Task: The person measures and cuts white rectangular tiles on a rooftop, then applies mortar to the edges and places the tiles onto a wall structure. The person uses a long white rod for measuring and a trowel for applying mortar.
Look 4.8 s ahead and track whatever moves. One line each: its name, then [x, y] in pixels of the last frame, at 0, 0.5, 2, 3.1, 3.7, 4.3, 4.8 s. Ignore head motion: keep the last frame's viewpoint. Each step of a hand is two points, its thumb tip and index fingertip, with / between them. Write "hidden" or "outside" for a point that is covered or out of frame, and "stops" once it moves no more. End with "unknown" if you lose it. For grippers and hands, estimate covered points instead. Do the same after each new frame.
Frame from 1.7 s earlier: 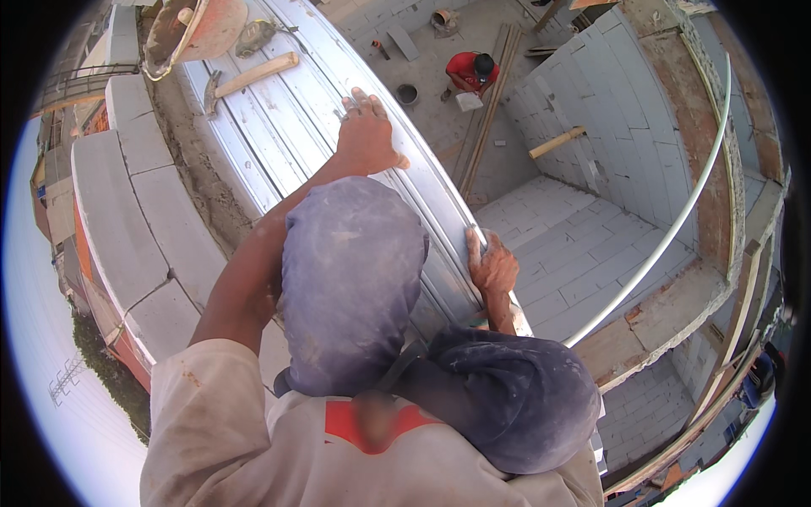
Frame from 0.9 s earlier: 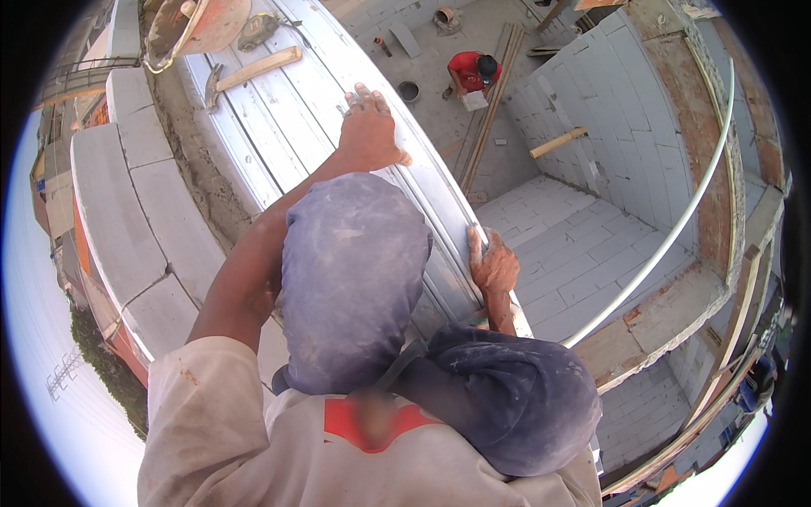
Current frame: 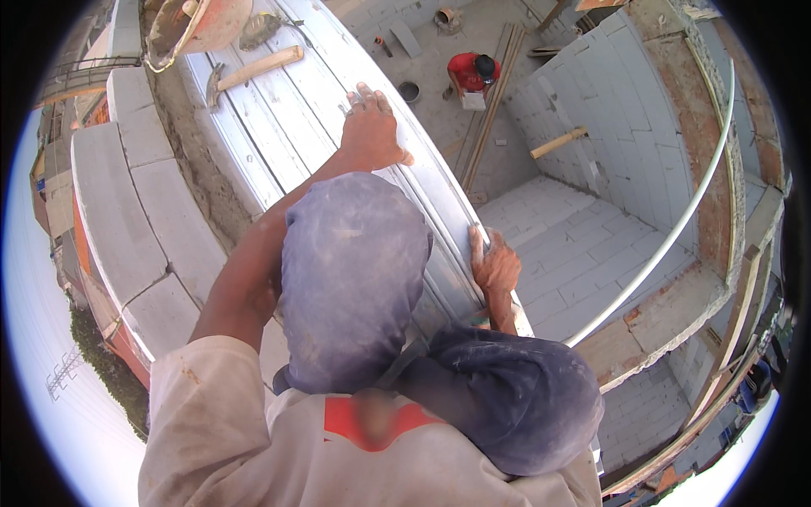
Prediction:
long white rod: [691, 212] [691, 212] [691, 212] [666, 215] [504, 201] [521, 227] [504, 185]
left hand: [406, 159]/[375, 91] [405, 161]/[374, 92] [405, 160]/[375, 92] [444, 160]/[439, 98] [515, 248]/[524, 247] [481, 165]/[486, 132] [405, 119]/[381, 81]
right hand: [473, 232]/[488, 233] [472, 232]/[487, 233] [494, 238]/[514, 227] [590, 359]/[567, 375] [530, 376]/[528, 376] [549, 325]/[548, 329] [517, 232]/[517, 239]

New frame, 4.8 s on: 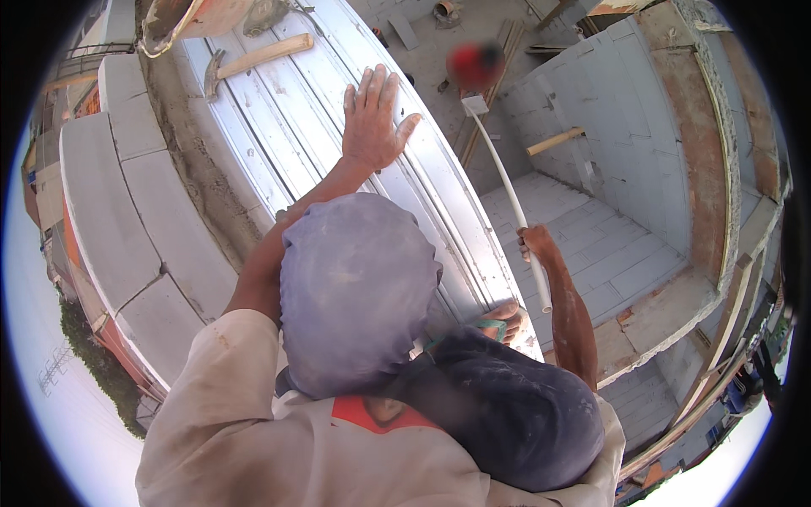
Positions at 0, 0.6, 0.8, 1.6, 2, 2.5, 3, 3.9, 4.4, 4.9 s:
long white rod: [509, 188] [492, 173] [489, 169] [489, 164] [493, 169] [499, 168] [505, 174] [513, 173] [544, 207] [722, 132]
right hand: [519, 234]/[518, 241] [506, 223]/[504, 227] [501, 218]/[499, 222] [496, 206]/[493, 211] [500, 218]/[497, 221] [513, 228]/[510, 231] [514, 215]/[508, 218] [526, 246]/[525, 251] [530, 342]/[536, 317] [521, 342]/[530, 326]

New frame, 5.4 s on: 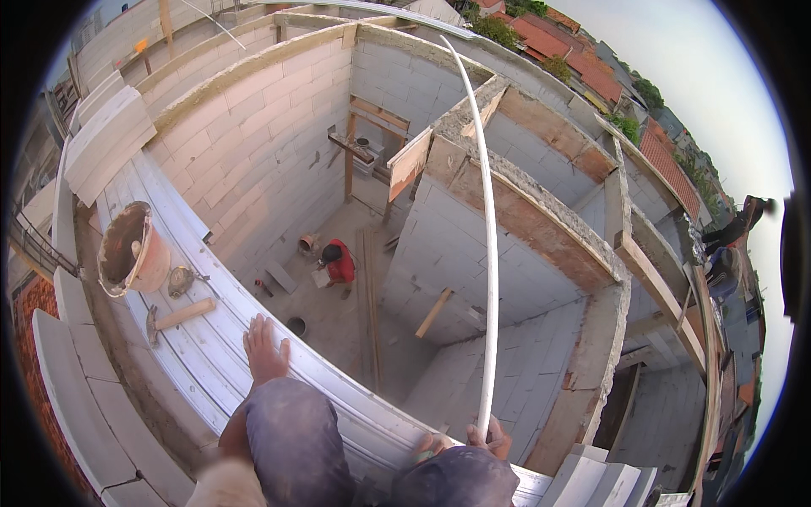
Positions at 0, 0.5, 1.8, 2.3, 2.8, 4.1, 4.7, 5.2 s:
long white rod: [490, 228] [540, 285] [483, 319] stops
left hand: [285, 344]/[267, 320] [286, 343]/[268, 319] [318, 406]/[321, 387] [340, 407]/[333, 397] [347, 406]/[337, 397] [335, 403]/[330, 394] [334, 400]/[332, 396] [329, 395]/[337, 394]
right hand: [471, 424]/[475, 417] [485, 444]/[490, 437] [470, 447]/[475, 444] [471, 444]/[475, 443] [478, 443]/[481, 442] [547, 504]/[581, 491] outside/[561, 498] [464, 442]/[471, 412]

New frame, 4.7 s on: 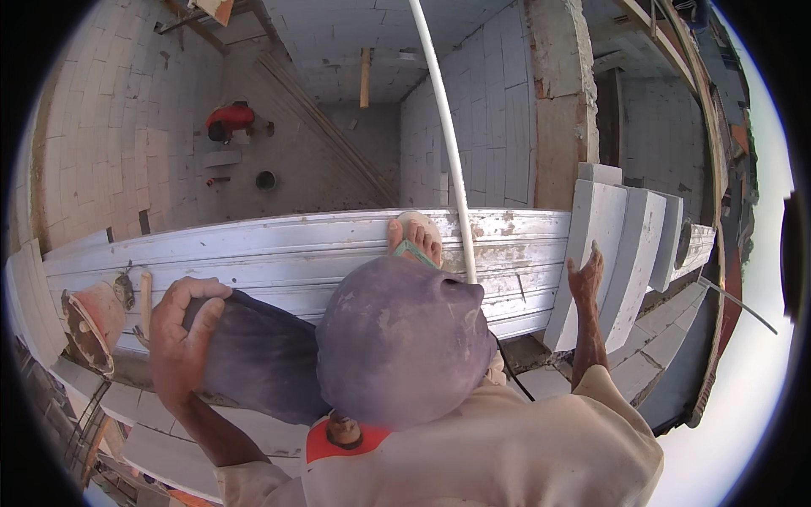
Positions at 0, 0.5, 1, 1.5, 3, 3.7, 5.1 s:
white rectangular block: [667, 241] [667, 241] [667, 241] [667, 241] [667, 241] [667, 227] [683, 325]
left hand: [216, 304]/[217, 296] [217, 295]/[226, 284] [230, 297]/[226, 290] [250, 388]/[231, 356] [370, 506]/[300, 446] outside/[387, 487] outside
right hand: [566, 259]/[592, 240] [410, 237]/[402, 187] [385, 374]/[269, 324] [418, 301]/[414, 254] [606, 456]/[606, 440] [655, 263]/[675, 250] [696, 361]/[705, 326]

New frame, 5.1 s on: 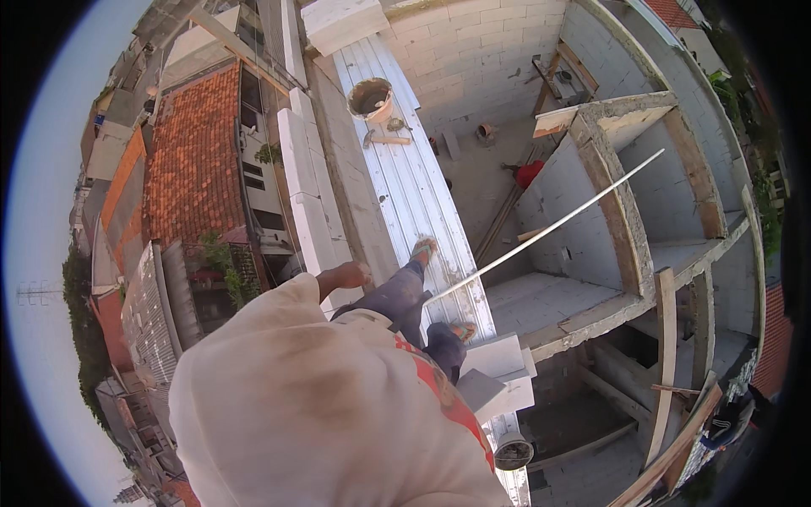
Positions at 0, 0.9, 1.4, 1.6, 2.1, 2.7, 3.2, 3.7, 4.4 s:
white rectangular block: [476, 390] [502, 238] [469, 188] [461, 163] [375, 79] [318, 100] [321, 147] [329, 153] [310, 94]
orange mortar bucket: [371, 100] [371, 100] [371, 100] [371, 100] [371, 100] [371, 100] [371, 100] [372, 97] [350, 49]
left hand: [369, 284]/[368, 280] [341, 219]/[341, 222] [329, 197]/[328, 200] [324, 145]/[326, 146] [364, 89]/[359, 62] [334, 128]/[319, 132] [330, 158]/[312, 175] [338, 159]/[321, 178] [323, 106]/[308, 116]
right hand: [457, 426]/[478, 432] [471, 291]/[501, 284] [471, 224]/[498, 214] [469, 194]/[493, 180] [399, 86]/[385, 70] [335, 93]/[332, 86] [378, 132]/[381, 121] [365, 92]/[374, 88] [347, 37]/[354, 39]

